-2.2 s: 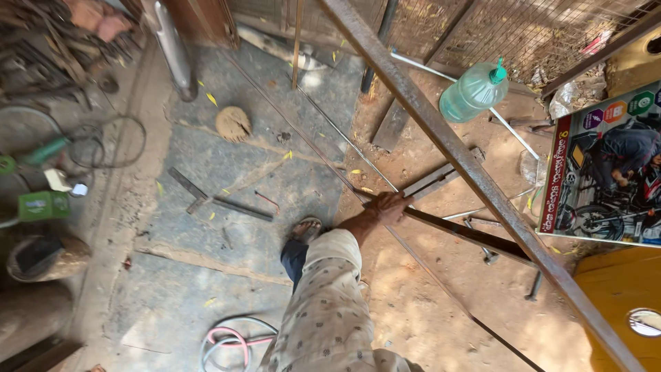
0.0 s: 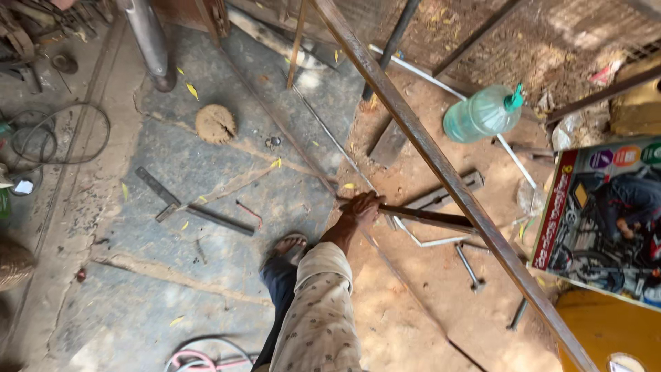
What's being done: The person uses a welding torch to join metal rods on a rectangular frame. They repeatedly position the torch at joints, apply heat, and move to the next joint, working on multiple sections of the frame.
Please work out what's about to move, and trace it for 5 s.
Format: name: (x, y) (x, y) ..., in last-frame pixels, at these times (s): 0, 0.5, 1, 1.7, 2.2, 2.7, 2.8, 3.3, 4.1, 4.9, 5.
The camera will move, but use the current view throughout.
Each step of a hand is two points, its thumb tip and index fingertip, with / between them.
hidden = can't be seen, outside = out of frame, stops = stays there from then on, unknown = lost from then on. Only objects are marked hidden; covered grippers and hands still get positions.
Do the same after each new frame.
rusty rectangular metal frame: (434, 160) (436, 128) (502, 250) stops
left hand: (383, 212)/(389, 197) (387, 204)/(387, 183) (369, 245)/(372, 234) outside outside outside outside outside outside outside outside

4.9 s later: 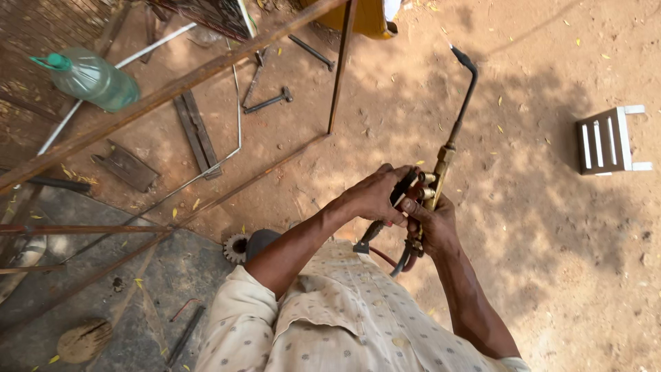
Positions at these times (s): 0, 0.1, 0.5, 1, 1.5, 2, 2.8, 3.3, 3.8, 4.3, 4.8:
brass welding torch: (438, 181) (437, 183) (443, 166) (378, 149) (332, 137) (327, 136) (328, 120) (333, 123) (332, 119) stops
red-handled pliers: (384, 215) (380, 217) (340, 136) outside outside outside outside outside stops
small flat metal piece: (360, 248) (355, 248) (340, 173) outside (269, 5) (264, 4) hidden hidden hidden hidden hidden
left hand: (404, 229)/(411, 175) (400, 225)/(408, 189) (351, 146)/(342, 107) outside outside outside outside outside stops
right hand: (405, 200)/(411, 199) (403, 202)/(408, 201) (438, 176)/(418, 172) (363, 158)/(365, 159) (323, 149)/(324, 155) (317, 148)/(318, 156) (317, 128)/(317, 136) (320, 133)/(322, 139) (322, 125)/(320, 140) stops

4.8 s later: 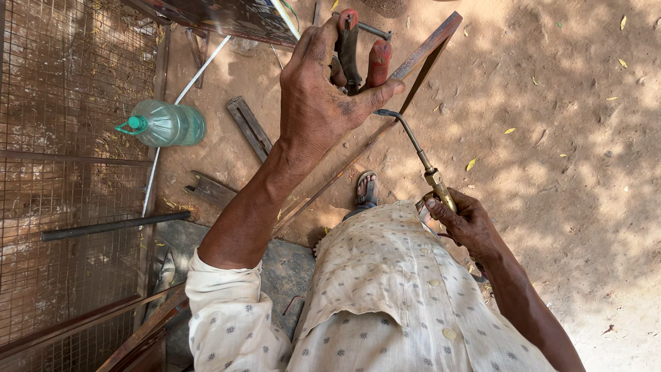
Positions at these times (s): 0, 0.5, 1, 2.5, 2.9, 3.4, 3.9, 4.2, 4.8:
brass welding torch: (436, 183) (437, 183) (437, 184) (441, 182) (441, 180) (441, 179) (444, 179) stops
red-handled pliers: (362, 64) (354, 62) (364, 62) (365, 59) (366, 54) (368, 52) (369, 49) stops
left hand: (397, 90)/(353, 23) (391, 83)/(343, 19) (397, 90)/(352, 18) (400, 87)/(350, 11) (401, 85)/(350, 9) (402, 83)/(351, 1) (403, 79)/outside stops

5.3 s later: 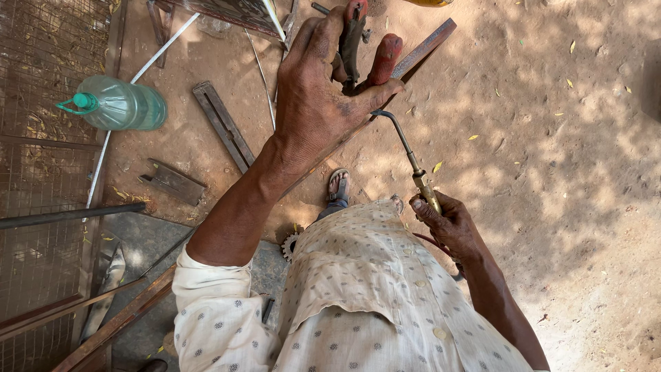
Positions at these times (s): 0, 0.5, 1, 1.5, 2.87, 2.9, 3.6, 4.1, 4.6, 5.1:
red-handled pliers: (368, 57) (367, 54) (364, 48) (362, 43) (357, 36) (354, 33) (367, 39) (370, 36) (367, 34) (366, 30)
left hand: (397, 91)/(353, 9) (395, 89)/(352, 7) (393, 84)/outside (389, 77)/outside (387, 63)/outside (388, 63)/outside (401, 67)/outside (407, 63)/outside (405, 60)/outside (404, 57)/outside
right hand: (416, 202)/(412, 209) (416, 200)/(413, 208) (416, 197)/(413, 205) (414, 194)/(412, 202) (401, 201)/(407, 194) (401, 201)/(407, 194) (408, 202)/(419, 192) (407, 203)/(417, 194) (407, 201)/(415, 193) (405, 199)/(414, 190)

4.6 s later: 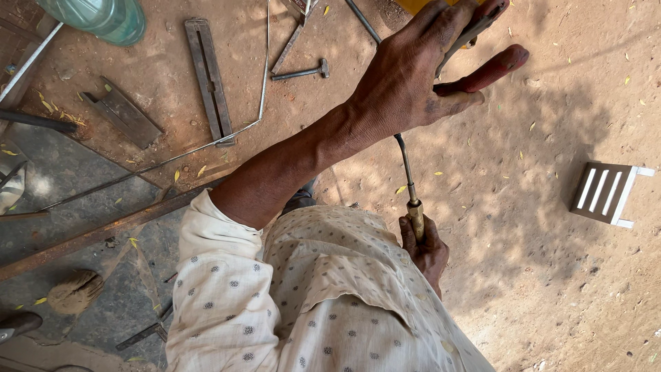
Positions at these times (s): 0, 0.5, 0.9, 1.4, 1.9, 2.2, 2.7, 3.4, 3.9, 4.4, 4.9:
left hand: (477, 100)/(476, 3) (476, 97)/outside (472, 93)/outside (471, 93)/outside (471, 104)/(472, 21) (472, 104)/(473, 23) (471, 107)/(470, 22) (474, 111)/(480, 11) (474, 111)/(480, 10) (472, 108)/(472, 15) (476, 107)/(476, 16)

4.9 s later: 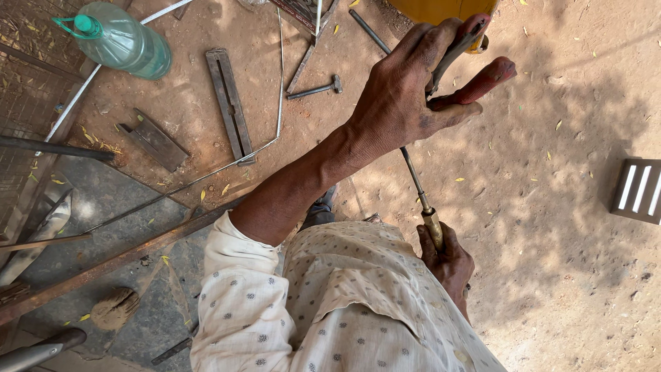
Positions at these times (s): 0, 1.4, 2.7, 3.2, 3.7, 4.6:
red-handled pliers: (458, 76) (462, 79) (465, 79) (467, 80) (467, 80) (472, 83)
left hand: (473, 111)/(460, 25) (477, 109)/(470, 27) (482, 113)/(473, 22) (483, 115)/(473, 23) (485, 115)/(473, 24) (489, 114)/(480, 26)

